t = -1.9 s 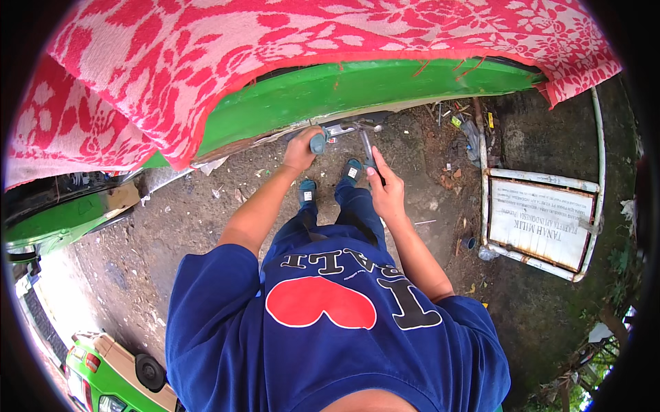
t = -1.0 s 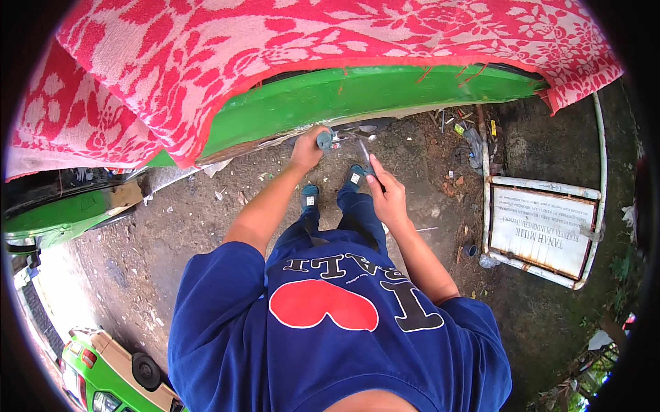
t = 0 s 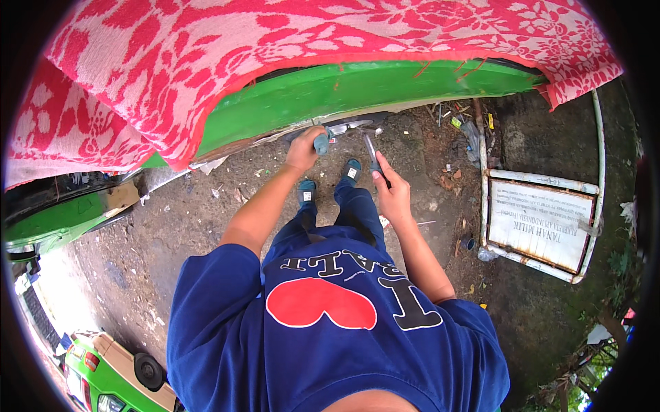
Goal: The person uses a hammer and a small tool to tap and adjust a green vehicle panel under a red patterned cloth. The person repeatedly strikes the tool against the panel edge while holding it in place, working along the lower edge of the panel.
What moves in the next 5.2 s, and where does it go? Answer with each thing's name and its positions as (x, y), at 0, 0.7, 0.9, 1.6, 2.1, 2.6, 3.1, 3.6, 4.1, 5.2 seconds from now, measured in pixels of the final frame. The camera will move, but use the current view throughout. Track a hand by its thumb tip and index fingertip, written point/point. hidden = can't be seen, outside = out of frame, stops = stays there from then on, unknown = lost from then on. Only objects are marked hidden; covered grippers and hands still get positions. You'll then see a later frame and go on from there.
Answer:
claw hammer: (371, 150) (338, 135) (360, 143) (371, 159) (369, 158) (365, 142) (348, 134) (386, 148) (376, 153) (374, 151)
small tool with teal wrapped handle: (321, 143) (317, 124) (317, 129) (322, 143) (321, 140) (324, 121) (332, 129) (327, 143) (329, 130) (325, 139)
left hand: (319, 145)/(324, 132) (318, 124)/(319, 114) (320, 134)/(322, 120) (319, 145)/(325, 133) (319, 142)/(325, 130) (324, 125)/(326, 112) (327, 135)/(332, 124) (325, 147)/(330, 134) (326, 134)/(330, 121) (324, 143)/(329, 130)
right hand: (374, 174)/(378, 154) (347, 160)/(348, 137) (363, 166)/(366, 142) (373, 182)/(377, 161) (372, 181)/(377, 160) (368, 172)/(372, 147) (358, 158)/(357, 137) (386, 173)/(392, 152) (378, 179)/(382, 159) (375, 177)/(379, 156)

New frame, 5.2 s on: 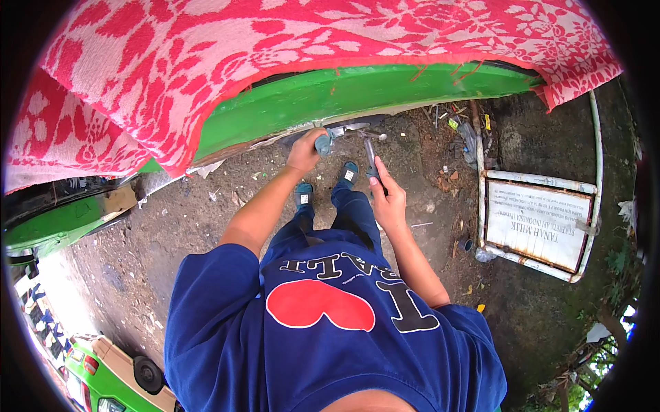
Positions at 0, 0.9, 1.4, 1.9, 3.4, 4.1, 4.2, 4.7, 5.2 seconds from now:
claw hammer: (370, 154) (371, 154) (370, 154) (348, 144) (384, 160) stops
left hand: (321, 146)/(326, 134) (318, 144)/(323, 131) (320, 145)/(325, 132) (320, 133)/(322, 120) (325, 142)/(329, 130) stops
right hand: (371, 181)/(376, 160) (372, 179)/(376, 158) (372, 179)/(377, 159) (355, 174)/(355, 150) (385, 182)/(390, 159) stops

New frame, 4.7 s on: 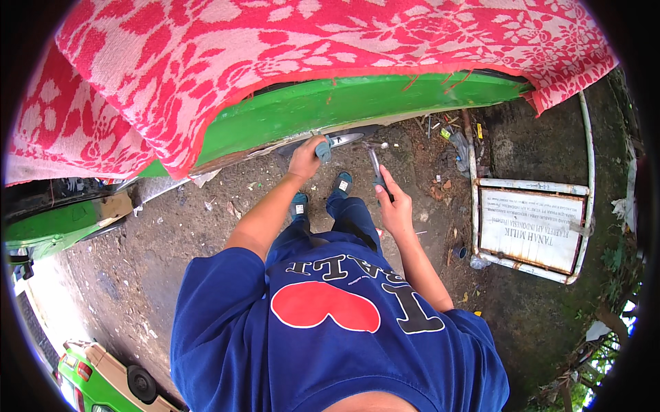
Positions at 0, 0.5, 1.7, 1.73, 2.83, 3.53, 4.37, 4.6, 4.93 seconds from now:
claw hammer: (375, 165) (374, 165) (370, 176) (370, 177) (366, 149) (381, 172) (370, 156) (333, 150) (377, 154)
small tool with teal wrapped handle: (323, 150) (322, 150) (314, 171) (315, 170) (324, 135) (324, 158) (323, 129) (308, 140) (313, 159)
left hand: (320, 152)/(325, 140) (320, 152)/(325, 140) (311, 172)/(315, 158) (313, 172)/(318, 159) (323, 141)/(326, 128) (319, 160)/(327, 148) (322, 136)/(326, 124) (308, 144)/(312, 132) (313, 163)/(317, 150)
right hand: (377, 188)/(382, 166) (377, 188)/(381, 166) (369, 196)/(372, 177) (371, 197)/(375, 177) (362, 175)/(366, 153) (379, 192)/(385, 173) (372, 179)/(377, 157) (351, 170)/(349, 150) (377, 177)/(382, 157)

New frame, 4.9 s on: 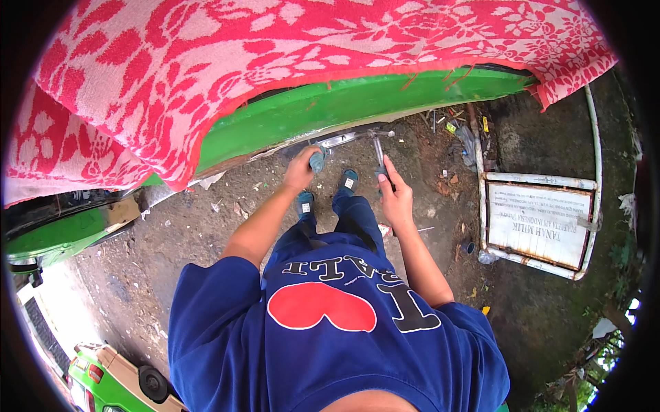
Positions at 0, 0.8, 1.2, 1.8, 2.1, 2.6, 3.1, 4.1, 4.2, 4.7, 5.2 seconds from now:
claw hammer: (379, 154) (383, 162) (375, 158) (370, 171) (382, 165) (382, 168) (384, 167) (361, 144) (366, 145) (386, 156) (386, 162)
small tool with teal wrapped handle: (317, 160) (329, 152) (329, 143) (323, 161) (329, 157) (331, 152) (332, 149) (340, 135) (337, 136) (327, 157) (334, 151)
left hand: (316, 163)/(320, 150) (327, 155)/(331, 141) (326, 147)/(331, 135) (318, 161)/(325, 148) (325, 162)/(333, 148) (325, 158)/(335, 143) (327, 155)/(335, 141) (337, 140)/(338, 128) (336, 138)/(338, 126) (323, 158)/(330, 145) (330, 155)/(336, 141)
right hand: (380, 177)/(385, 157) (384, 185)/(389, 165) (377, 183)/(381, 162) (372, 189)/(375, 169) (384, 187)/(388, 169) (383, 191)/(388, 172) (385, 190)/(390, 172) (371, 168)/(372, 145) (373, 169)/(375, 147) (384, 179)/(391, 158) (385, 185)/(391, 165)

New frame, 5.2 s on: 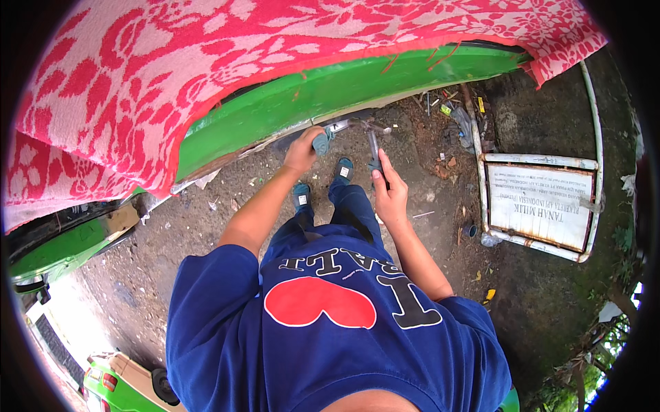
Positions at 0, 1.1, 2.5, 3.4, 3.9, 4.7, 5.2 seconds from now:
small tool with teal wrapped handle: (321, 142) (309, 142) (319, 128) (321, 141) (318, 125) (322, 148) (322, 141)
left hand: (317, 146)/(322, 131) (304, 148)/(309, 134) (316, 132)/(320, 119) (318, 144)/(322, 129) (316, 130)/(317, 117) (315, 152)/(324, 138) (317, 146)/(323, 131)
right hand: (374, 174)/(379, 152) (364, 176)/(367, 156) (366, 172)/(367, 150) (373, 182)/(379, 161) (363, 178)/(372, 149) (374, 178)/(384, 163) (371, 185)/(382, 169)

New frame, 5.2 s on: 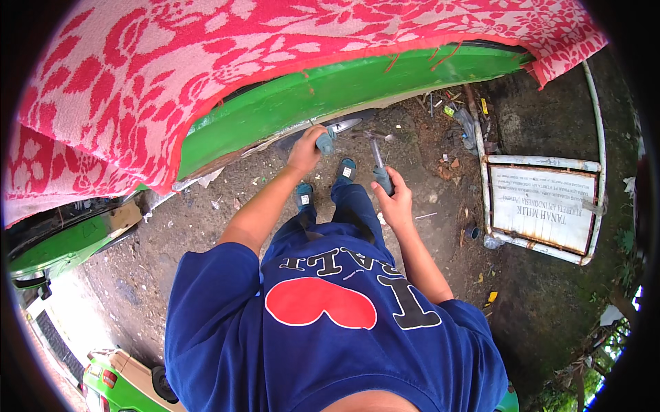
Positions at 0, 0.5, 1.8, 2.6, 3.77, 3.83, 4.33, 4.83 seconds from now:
claw hammer: (377, 158) (351, 154) (378, 168) (344, 148) (371, 159) (372, 161) (371, 159) (362, 161)
right hand: (373, 184)/(383, 169) (360, 177)/(367, 168) (377, 188)/(381, 182) (356, 173)/(358, 149) (371, 181)/(378, 160) (371, 182)/(379, 160) (371, 181)/(378, 159) (363, 181)/(368, 158)

